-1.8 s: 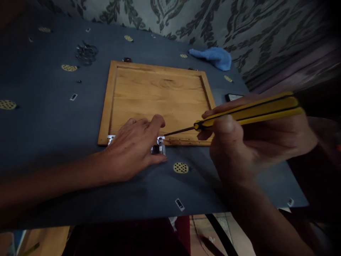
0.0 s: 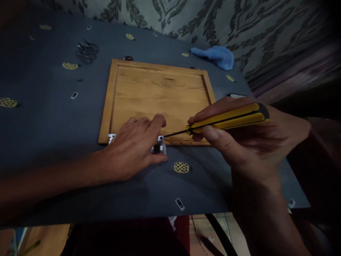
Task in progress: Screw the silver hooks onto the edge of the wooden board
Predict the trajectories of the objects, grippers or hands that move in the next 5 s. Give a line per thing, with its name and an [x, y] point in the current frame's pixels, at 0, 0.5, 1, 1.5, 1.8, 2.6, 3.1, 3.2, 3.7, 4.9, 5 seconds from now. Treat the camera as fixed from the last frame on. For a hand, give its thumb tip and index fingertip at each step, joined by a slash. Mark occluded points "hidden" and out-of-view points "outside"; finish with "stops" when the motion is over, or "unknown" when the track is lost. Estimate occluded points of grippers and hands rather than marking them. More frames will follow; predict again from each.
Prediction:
yellow and black screwdriver: [217, 122] [210, 126] [202, 121] [221, 114] [208, 117] [207, 122] [204, 122] [205, 122] [205, 122] [219, 116] [221, 115]
right hand: [192, 126]/[197, 123] [185, 134]/[189, 124] [172, 133]/[186, 128] [195, 114]/[200, 127] [183, 121]/[193, 126] [183, 134]/[186, 116] [180, 136]/[186, 124] [178, 136]/[186, 122] [173, 129]/[185, 128] unknown

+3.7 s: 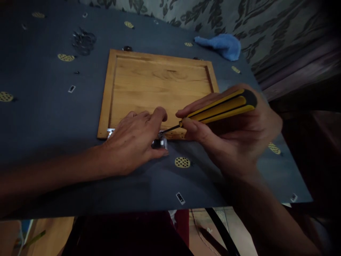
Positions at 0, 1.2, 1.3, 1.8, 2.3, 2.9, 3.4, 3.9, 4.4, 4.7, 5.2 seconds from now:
yellow and black screwdriver: [210, 113] [227, 105] [228, 105] [216, 109] [214, 111] [212, 113] [214, 118] [211, 117] [259, 102] [228, 103] [217, 108]

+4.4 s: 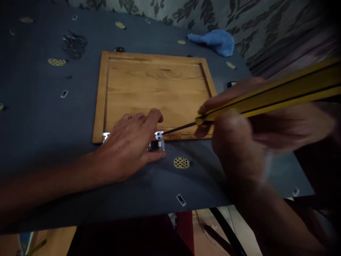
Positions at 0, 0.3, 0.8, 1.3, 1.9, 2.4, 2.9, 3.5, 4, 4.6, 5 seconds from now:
yellow and black screwdriver: [253, 101] [221, 102] [210, 108] [203, 115] [203, 114] [217, 105] [205, 112] [203, 111] [205, 112] [207, 113] [206, 119]
right hand: [201, 111]/[195, 115] [187, 111]/[187, 113] [181, 116]/[182, 118] [169, 135]/[174, 123] [175, 130]/[174, 118] [185, 121]/[186, 103] [176, 127]/[175, 115] [172, 129]/[175, 124] [168, 126]/[185, 127] [179, 128]/[183, 116] [166, 133]/[181, 127]

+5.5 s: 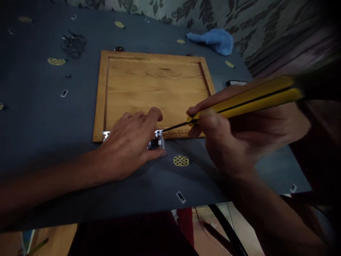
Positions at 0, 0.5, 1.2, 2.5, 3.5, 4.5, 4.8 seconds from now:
yellow and black screwdriver: [233, 105] [210, 109] [205, 111] [209, 109] [210, 106] [201, 106] [201, 105]
left hand: [161, 150]/[161, 125] [160, 148]/[160, 125] [161, 149]/[160, 126] [160, 148]/[160, 124] [161, 149]/[160, 128] [46, 45]/[41, 38] [64, 56]/[59, 47]
right hand: [197, 106]/[198, 114] [178, 115]/[183, 125] [176, 123]/[183, 123] [185, 115]/[186, 119] [179, 119]/[190, 122] [188, 104]/[186, 112] [190, 103]/[186, 113]

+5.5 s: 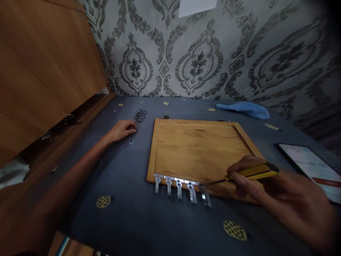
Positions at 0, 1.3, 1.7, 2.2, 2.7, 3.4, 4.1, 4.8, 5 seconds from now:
yellow and black screwdriver: [245, 175] [243, 174] [243, 175] [242, 171] [241, 171] [241, 172] [221, 156] stops
left hand: [136, 131]/[136, 126] [136, 134]/[136, 128] [133, 132]/[132, 127] [174, 159]/[179, 160] [200, 181]/[200, 176] [205, 204]/[206, 171] [204, 203]/[206, 171] [205, 205]/[203, 172] [206, 206]/[205, 173]
right hand: [229, 172]/[236, 184] [234, 173]/[234, 182] [231, 172]/[232, 180] [227, 173]/[231, 178] [226, 178]/[232, 180] [225, 179]/[232, 180] [219, 161]/[219, 155] [196, 172]/[194, 177] [198, 172]/[194, 172]

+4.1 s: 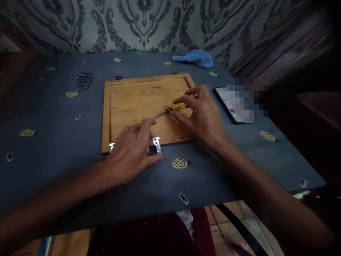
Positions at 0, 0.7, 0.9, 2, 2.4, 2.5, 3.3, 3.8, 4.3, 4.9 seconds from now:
right hand: [169, 114]/[169, 108] [151, 130]/[150, 135] [153, 129]/[151, 131] [151, 147]/[161, 139] [148, 146]/[158, 141] [148, 146]/[158, 142] [161, 142]/[154, 144] [165, 143]/[154, 146] [161, 145]/[154, 144] [158, 143]/[156, 145]

